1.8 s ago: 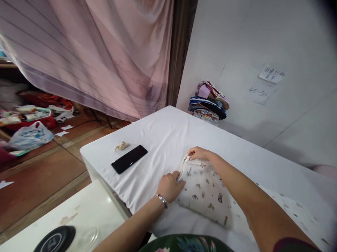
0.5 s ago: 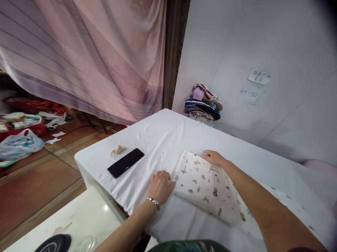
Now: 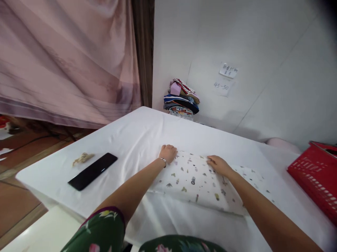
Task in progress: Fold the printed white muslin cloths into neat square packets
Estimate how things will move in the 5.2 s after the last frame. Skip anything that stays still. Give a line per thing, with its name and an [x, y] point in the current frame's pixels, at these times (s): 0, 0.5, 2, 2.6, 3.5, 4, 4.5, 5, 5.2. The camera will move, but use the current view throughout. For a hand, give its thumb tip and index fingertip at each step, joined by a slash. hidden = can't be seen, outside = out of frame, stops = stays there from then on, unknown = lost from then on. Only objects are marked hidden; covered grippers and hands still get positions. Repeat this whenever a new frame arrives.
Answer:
left hand: [176, 151]/[177, 151] [173, 155]/[177, 154] [197, 164]/[199, 157] unknown
right hand: [208, 161]/[206, 158] [209, 165]/[206, 164] [250, 168]/[249, 168] [254, 167]/[254, 166] [257, 170]/[259, 173] [257, 174]/[257, 175] [257, 168]/[256, 169] [255, 179]/[251, 176] [255, 173]/[253, 172]

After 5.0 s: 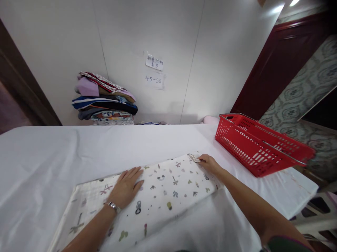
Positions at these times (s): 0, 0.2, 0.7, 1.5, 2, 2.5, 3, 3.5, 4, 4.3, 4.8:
right hand: [199, 163]/[196, 161] [198, 157]/[197, 157] [197, 154]/[198, 154] [198, 154]/[198, 155] [199, 154]/[197, 154] [199, 152]/[198, 150] [197, 152]/[196, 151] [198, 153]/[197, 152] [186, 169]/[187, 158] [199, 171]/[202, 162] [199, 171]/[201, 161]

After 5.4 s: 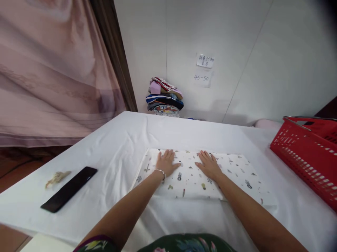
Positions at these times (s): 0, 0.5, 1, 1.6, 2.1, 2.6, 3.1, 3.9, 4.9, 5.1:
printed white muslin cloth: [192, 174] [192, 176] [195, 177] [188, 178] [183, 178] stops
left hand: [181, 164]/[177, 153] [177, 163]/[173, 153] [142, 167]/[140, 166] [143, 169]/[141, 172] stops
right hand: [197, 163]/[198, 154] [190, 169]/[191, 159] [183, 174]/[183, 164] [152, 152]/[149, 148] [153, 153]/[150, 154] [149, 152]/[149, 154] [150, 154]/[150, 155] [149, 152]/[148, 152] [149, 154]/[149, 153] [148, 151]/[148, 150]

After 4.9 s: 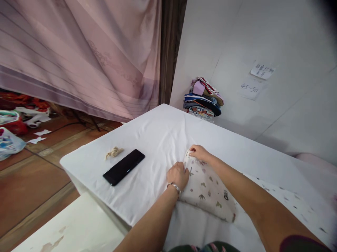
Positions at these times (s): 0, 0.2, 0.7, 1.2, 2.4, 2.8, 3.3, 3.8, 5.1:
printed white muslin cloth: [235, 198] [235, 196] [235, 193] [235, 193] [247, 202] [245, 201] [232, 191] [231, 190] [235, 193]
left hand: [185, 169]/[184, 170] [185, 169]/[183, 169] [185, 168]/[183, 170] [183, 168]/[182, 167] [184, 165]/[182, 167] [191, 152]/[186, 151] [191, 148]/[186, 150] [193, 146]/[186, 147] [206, 151]/[203, 149]
right hand: [190, 154]/[190, 152] [191, 151]/[190, 150] [189, 150]/[187, 150] [191, 159]/[189, 150] [211, 196]/[209, 180] [213, 198]/[209, 183] [302, 207]/[296, 200] [299, 193]/[296, 198] [267, 183]/[259, 178]

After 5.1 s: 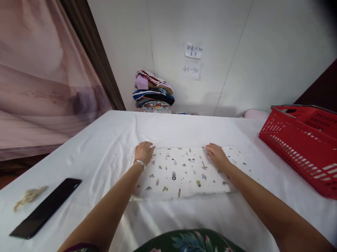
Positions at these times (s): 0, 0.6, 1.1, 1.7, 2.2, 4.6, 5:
printed white muslin cloth: [187, 172] [187, 172] [187, 172] [187, 172] [187, 172] [227, 157] [224, 163]
left hand: [154, 147]/[152, 145] [167, 150]/[169, 149] [167, 148]/[168, 149] [187, 165]/[185, 153] [178, 162]/[176, 152] [254, 181]/[246, 162] [231, 197]/[231, 178]
right hand: [210, 151]/[205, 149] [201, 147]/[200, 149] [200, 147]/[199, 149] [194, 154]/[191, 147] [187, 161]/[186, 150] unknown

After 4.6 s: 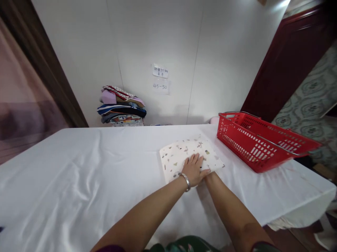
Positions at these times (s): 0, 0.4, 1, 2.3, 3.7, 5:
printed white muslin cloth: [189, 158] [189, 164] [188, 166] [164, 173] stops
left hand: [208, 173]/[203, 159] [194, 193]/[193, 175] [173, 190]/[180, 177] [153, 188]/[157, 178] [169, 210]/[177, 201] [179, 206]/[175, 205]

